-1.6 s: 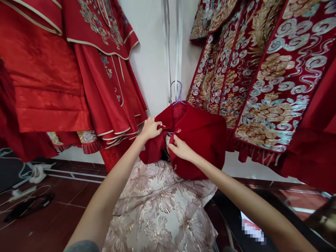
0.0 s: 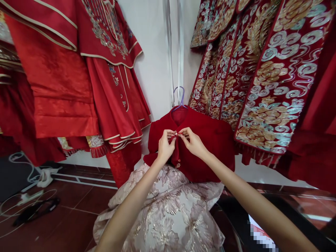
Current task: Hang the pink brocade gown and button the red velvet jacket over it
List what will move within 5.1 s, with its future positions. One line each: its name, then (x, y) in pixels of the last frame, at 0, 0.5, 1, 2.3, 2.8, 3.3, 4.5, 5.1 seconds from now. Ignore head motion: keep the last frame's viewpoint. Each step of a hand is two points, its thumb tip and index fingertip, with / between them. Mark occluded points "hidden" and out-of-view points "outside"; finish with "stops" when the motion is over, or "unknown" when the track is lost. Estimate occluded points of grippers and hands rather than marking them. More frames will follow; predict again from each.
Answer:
left hand: (174, 138)/(175, 134) (180, 139)/(178, 136) (179, 135)/(181, 135) (180, 139)/(185, 138) (169, 147)/(165, 143) (168, 147)/(165, 144) (174, 171)/(173, 164) (177, 169)/(174, 166)
right hand: (182, 135)/(180, 134) (183, 135)/(181, 133) (183, 134)/(184, 130) (184, 153)/(183, 145) (173, 150)/(174, 146) (169, 144)/(168, 143) (183, 164)/(184, 162) (181, 170)/(184, 167)

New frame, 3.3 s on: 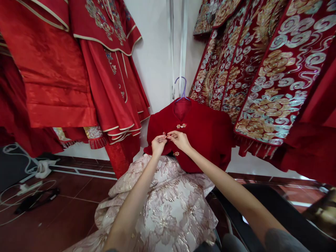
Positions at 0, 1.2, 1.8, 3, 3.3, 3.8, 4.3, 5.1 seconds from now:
left hand: (167, 140)/(165, 136) (173, 162)/(172, 156) (176, 161)/(174, 158) (175, 162)/(174, 157) (176, 161)/(176, 156) (180, 162)/(178, 154) (176, 157)/(175, 153) (174, 157)/(174, 155)
right hand: (169, 137)/(168, 135) (183, 156)/(183, 154) (180, 162)/(183, 159) (178, 160)/(173, 157) (182, 159)/(178, 154) (184, 158)/(180, 152) (181, 156)/(177, 152) (177, 155)/(174, 152)

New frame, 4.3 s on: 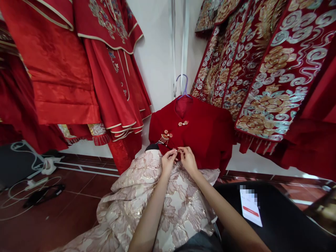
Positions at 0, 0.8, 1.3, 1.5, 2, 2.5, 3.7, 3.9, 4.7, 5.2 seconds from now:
left hand: (177, 153)/(176, 150) (175, 153)/(175, 151) (176, 154)/(174, 152) (174, 153)/(170, 151) (176, 154)/(175, 152) (176, 155)/(174, 153) (169, 133)/(168, 132) (174, 128)/(175, 127) (187, 125)/(185, 124) (180, 117)/(181, 118)
right hand: (182, 152)/(178, 148) (178, 152)/(175, 149) (178, 150)/(175, 149) (186, 149)/(183, 147) (181, 155)/(179, 151) (179, 156)/(180, 152) (184, 153)/(184, 148) (185, 152)/(185, 146) (197, 143)/(196, 138) (186, 116)/(183, 112)

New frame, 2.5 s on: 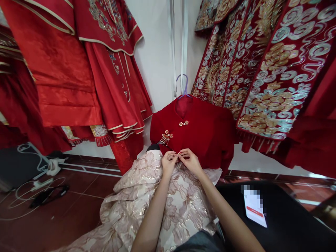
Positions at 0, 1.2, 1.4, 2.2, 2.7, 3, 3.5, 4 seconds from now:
red velvet jacket: (191, 130) (191, 131) (192, 131) (193, 131) (193, 131) (193, 126) (190, 116) (192, 122)
pink brocade gown: (164, 196) (164, 196) (164, 196) (164, 196) (164, 196) (164, 196) (164, 196) (178, 179)
left hand: (178, 155)/(175, 154) (170, 134)/(169, 133) (175, 128)/(176, 127) (188, 125)/(186, 124) (181, 117)/(182, 118) (173, 115)/(169, 121) (168, 107)/(168, 111) unknown
right hand: (180, 156)/(181, 153) (185, 153)/(185, 148) (186, 152)/(186, 146) (198, 143)/(197, 138) (187, 116)/(184, 112) (186, 118)/(201, 110) (203, 108)/(214, 107) (210, 112)/(217, 119)

